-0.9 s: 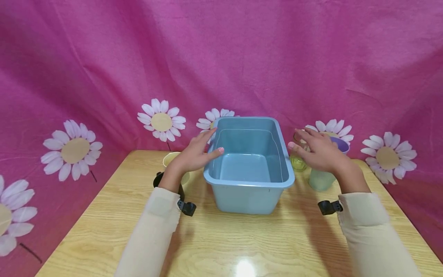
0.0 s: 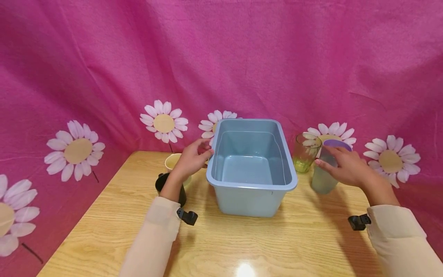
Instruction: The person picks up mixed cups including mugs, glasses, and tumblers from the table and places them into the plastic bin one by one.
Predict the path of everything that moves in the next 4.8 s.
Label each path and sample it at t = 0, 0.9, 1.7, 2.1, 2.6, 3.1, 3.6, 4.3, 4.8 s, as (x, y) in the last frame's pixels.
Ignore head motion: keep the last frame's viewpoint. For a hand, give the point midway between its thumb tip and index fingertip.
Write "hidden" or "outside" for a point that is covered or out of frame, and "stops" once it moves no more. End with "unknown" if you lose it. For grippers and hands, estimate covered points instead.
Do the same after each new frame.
frosted translucent tumbler: (326, 174) (326, 174) (325, 175) (324, 176) (322, 177) (321, 177) (321, 171) (322, 155) (318, 140)
right hand: (318, 154) (318, 163) (317, 166) (317, 167) (316, 167) (315, 168) (316, 161) (314, 145) (311, 131)

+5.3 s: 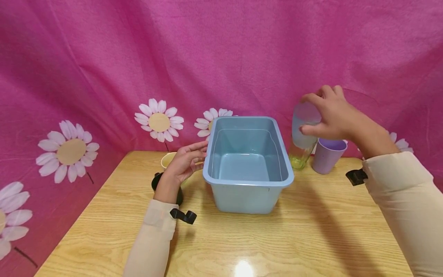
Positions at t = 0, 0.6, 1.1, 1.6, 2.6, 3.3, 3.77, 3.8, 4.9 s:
frosted translucent tumbler: (306, 125) (293, 124) (282, 128) (270, 139) (260, 160) (257, 168) (257, 171) stops
right hand: (300, 118) (286, 117) (274, 120) (263, 133) (255, 154) (254, 168) (254, 171) (254, 172) (254, 176)

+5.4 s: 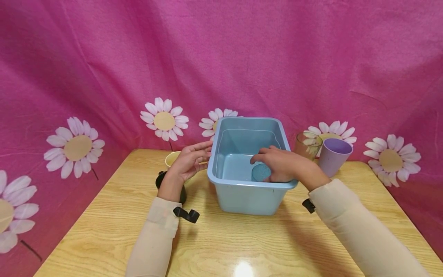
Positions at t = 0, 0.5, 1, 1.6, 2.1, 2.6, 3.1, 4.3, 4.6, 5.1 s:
right hand: (257, 172) (260, 163) (268, 153) (287, 145) (305, 139) (321, 138) (325, 138) (326, 147) stops

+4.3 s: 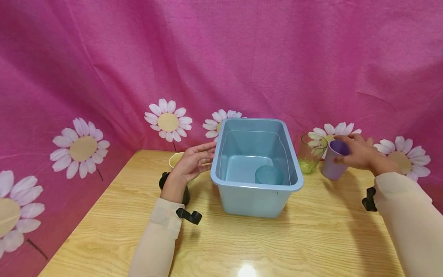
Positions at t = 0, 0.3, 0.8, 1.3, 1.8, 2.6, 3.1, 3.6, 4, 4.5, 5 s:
purple plastic cup: (337, 159) (335, 160) (335, 160) (335, 161) (339, 162) (349, 148) (357, 140) (353, 130) (345, 124) (329, 120) (319, 118)
right hand: (332, 148) (330, 149) (330, 149) (330, 150) (332, 151) (341, 137) (347, 127) (342, 116) (333, 112) (320, 108) (311, 105)

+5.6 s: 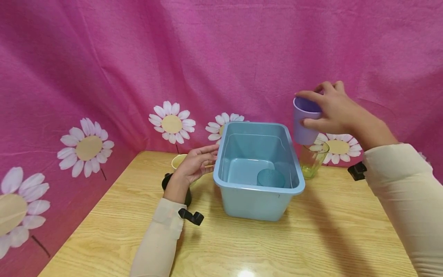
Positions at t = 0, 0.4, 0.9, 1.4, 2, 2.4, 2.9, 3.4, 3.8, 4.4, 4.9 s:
purple plastic cup: (307, 121) (297, 122) (286, 128) (278, 137) (271, 148) (271, 153) (268, 156) (267, 160) stops
right hand: (299, 110) (289, 113) (279, 119) (270, 129) (265, 140) (265, 146) (263, 151) (261, 157) (261, 161) stops

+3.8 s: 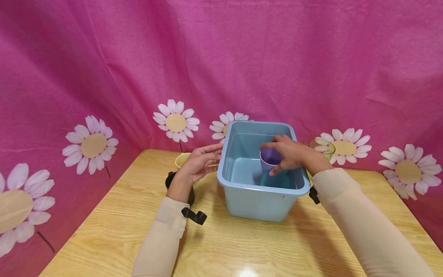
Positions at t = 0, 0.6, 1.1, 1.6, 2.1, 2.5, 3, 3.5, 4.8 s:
right hand: (266, 161) (266, 164) (267, 163) (265, 160) (266, 155) (272, 148) (287, 141) (303, 138) (307, 146)

